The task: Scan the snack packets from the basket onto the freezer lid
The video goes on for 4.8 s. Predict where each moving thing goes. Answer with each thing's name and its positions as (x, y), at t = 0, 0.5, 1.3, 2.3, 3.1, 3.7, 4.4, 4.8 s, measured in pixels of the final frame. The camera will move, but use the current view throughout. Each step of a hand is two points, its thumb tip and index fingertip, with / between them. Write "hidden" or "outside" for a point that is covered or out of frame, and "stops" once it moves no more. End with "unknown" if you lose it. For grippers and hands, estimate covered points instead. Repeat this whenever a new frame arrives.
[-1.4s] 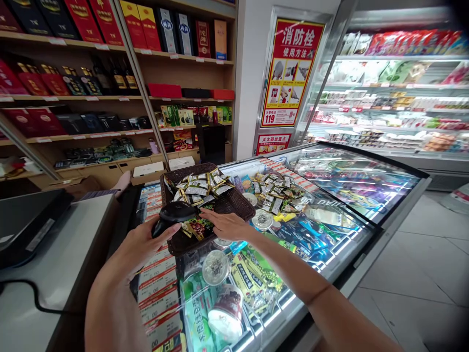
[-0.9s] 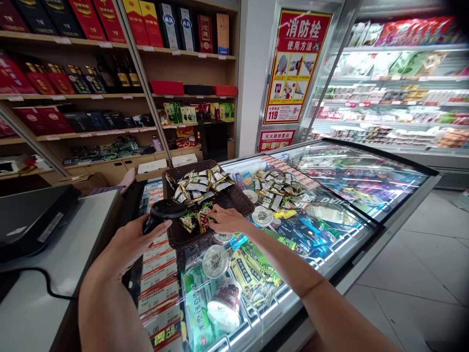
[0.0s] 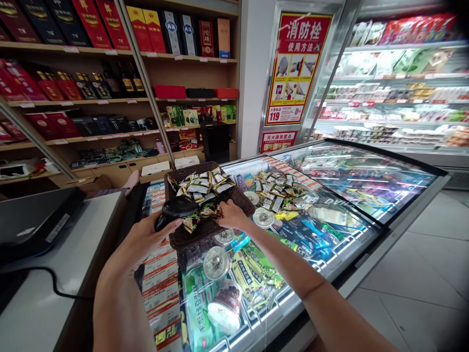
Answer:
black handheld barcode scanner: (177, 210) (182, 201) (188, 202) (187, 203) (169, 204) (185, 205) (191, 201) (202, 201)
black and gold snack packet: hidden (210, 211) (223, 192) (272, 183) hidden hidden hidden hidden
black and gold snack packet: hidden hidden hidden hidden (206, 182) (241, 187) (250, 188) (250, 188)
left hand: (184, 223)/(175, 226) (189, 212)/(184, 220) (197, 211)/(189, 220) (196, 212)/(186, 219) (178, 211)/(172, 218) (194, 216)/(187, 223) (199, 213)/(191, 220) (212, 213)/(202, 220)
right hand: (218, 222)/(220, 212) (215, 221)/(220, 214) (223, 192)/(227, 192) (277, 176)/(275, 175) (210, 190)/(205, 187) (253, 188)/(246, 191) (261, 182)/(264, 180) (258, 182)/(262, 181)

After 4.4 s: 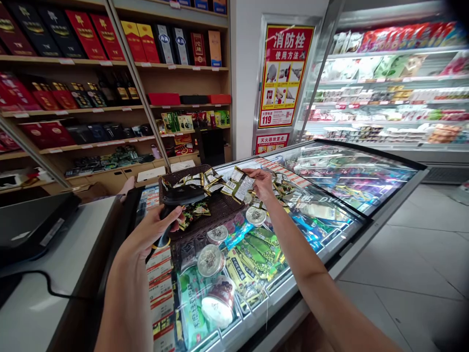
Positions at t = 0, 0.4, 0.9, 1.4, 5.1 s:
black handheld barcode scanner: (180, 198) (191, 198) (191, 198) (191, 197) (189, 200)
left hand: (187, 208)/(182, 217) (199, 207)/(192, 216) (200, 209)/(192, 217) (199, 207)/(191, 216) (194, 209)/(189, 217)
right hand: (248, 180)/(252, 178) (246, 180)/(250, 179) (247, 177)/(253, 177) (252, 171)/(249, 172) unknown

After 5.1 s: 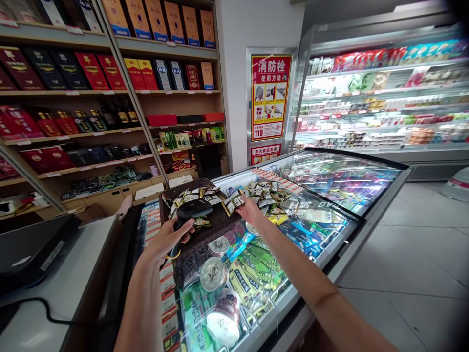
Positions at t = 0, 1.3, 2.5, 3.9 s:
black handheld barcode scanner: (191, 211) (193, 210) (149, 215) (183, 209)
black and gold snack packet: hidden hidden (192, 214) (218, 198)
left hand: (197, 219)/(192, 227) (201, 218)/(193, 226) (157, 220)/(154, 230) (192, 214)/(186, 222)

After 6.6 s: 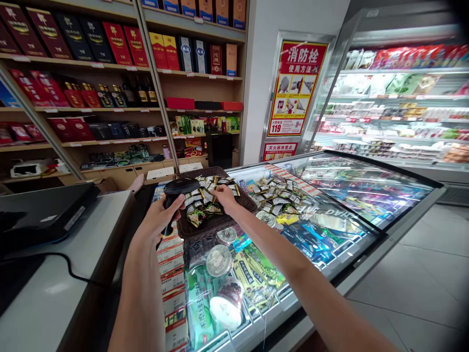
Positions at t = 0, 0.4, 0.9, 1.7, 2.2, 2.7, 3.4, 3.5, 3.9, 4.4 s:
black handheld barcode scanner: (179, 189) (190, 188) (200, 188) (212, 198) (209, 194) (191, 192) (181, 194) (181, 193) (206, 195) (207, 193)
black and gold snack packet: (207, 195) (231, 197) (219, 203) (243, 194) (268, 177) (267, 184) hidden hidden hidden hidden
black and gold snack packet: hidden hidden hidden hidden hidden hidden (204, 183) (208, 187) (240, 189) (236, 185)
left hand: (190, 195)/(183, 204) (203, 199)/(193, 203) (217, 206)/(201, 202) (222, 218)/(210, 218) (218, 212)/(205, 212) (202, 205)/(188, 208) (192, 204)/(183, 207) (193, 203)/(185, 206) (218, 208)/(208, 210) (216, 206)/(206, 210)
right hand: (207, 190)/(216, 192) (235, 184)/(239, 187) (224, 189)/(228, 193) (246, 181)/(251, 183) (280, 174)/(281, 174) (278, 178)/(281, 174) (203, 179)/(205, 179) (211, 179)/(213, 181) (248, 181)/(253, 185) (243, 176)/(243, 178)

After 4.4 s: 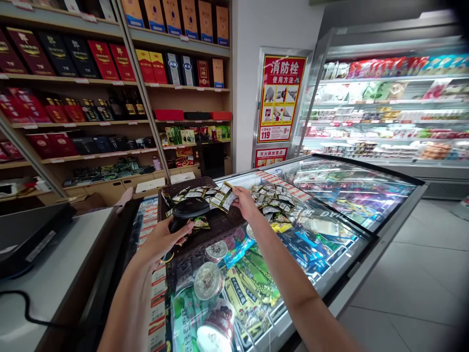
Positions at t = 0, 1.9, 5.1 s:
black handheld barcode scanner: (188, 210) (139, 212) (147, 213)
left hand: (198, 224)/(189, 228) (154, 226)/(144, 232) (162, 224)/(151, 230)
right hand: (230, 188)/(231, 189) (196, 201)/(197, 201) (194, 227)/(199, 214)

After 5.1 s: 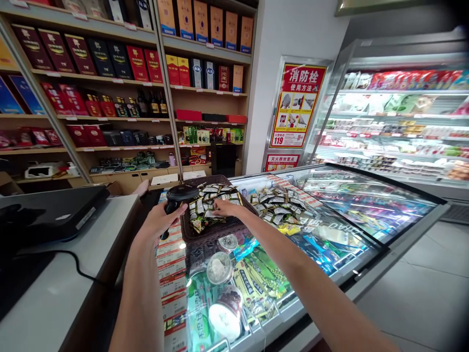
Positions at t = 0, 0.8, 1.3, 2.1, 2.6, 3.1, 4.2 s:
black handheld barcode scanner: (180, 196) (198, 196) (208, 196) (221, 199) (212, 198) (180, 194) (191, 199)
black and gold snack packet: (210, 207) (243, 199) (245, 196) (247, 197) (260, 188) (271, 195) hidden
left hand: (193, 206)/(181, 211) (207, 207)/(198, 210) (219, 209)/(206, 212) (230, 214)/(218, 216) (220, 213)/(208, 216) (192, 207)/(178, 212) (201, 208)/(191, 212)
right hand: (211, 217)/(216, 206) (244, 193)/(246, 197) (252, 184)/(257, 194) (252, 182)/(257, 196) (272, 180)/(266, 185) (285, 190)/(292, 186) (241, 201)/(231, 195)

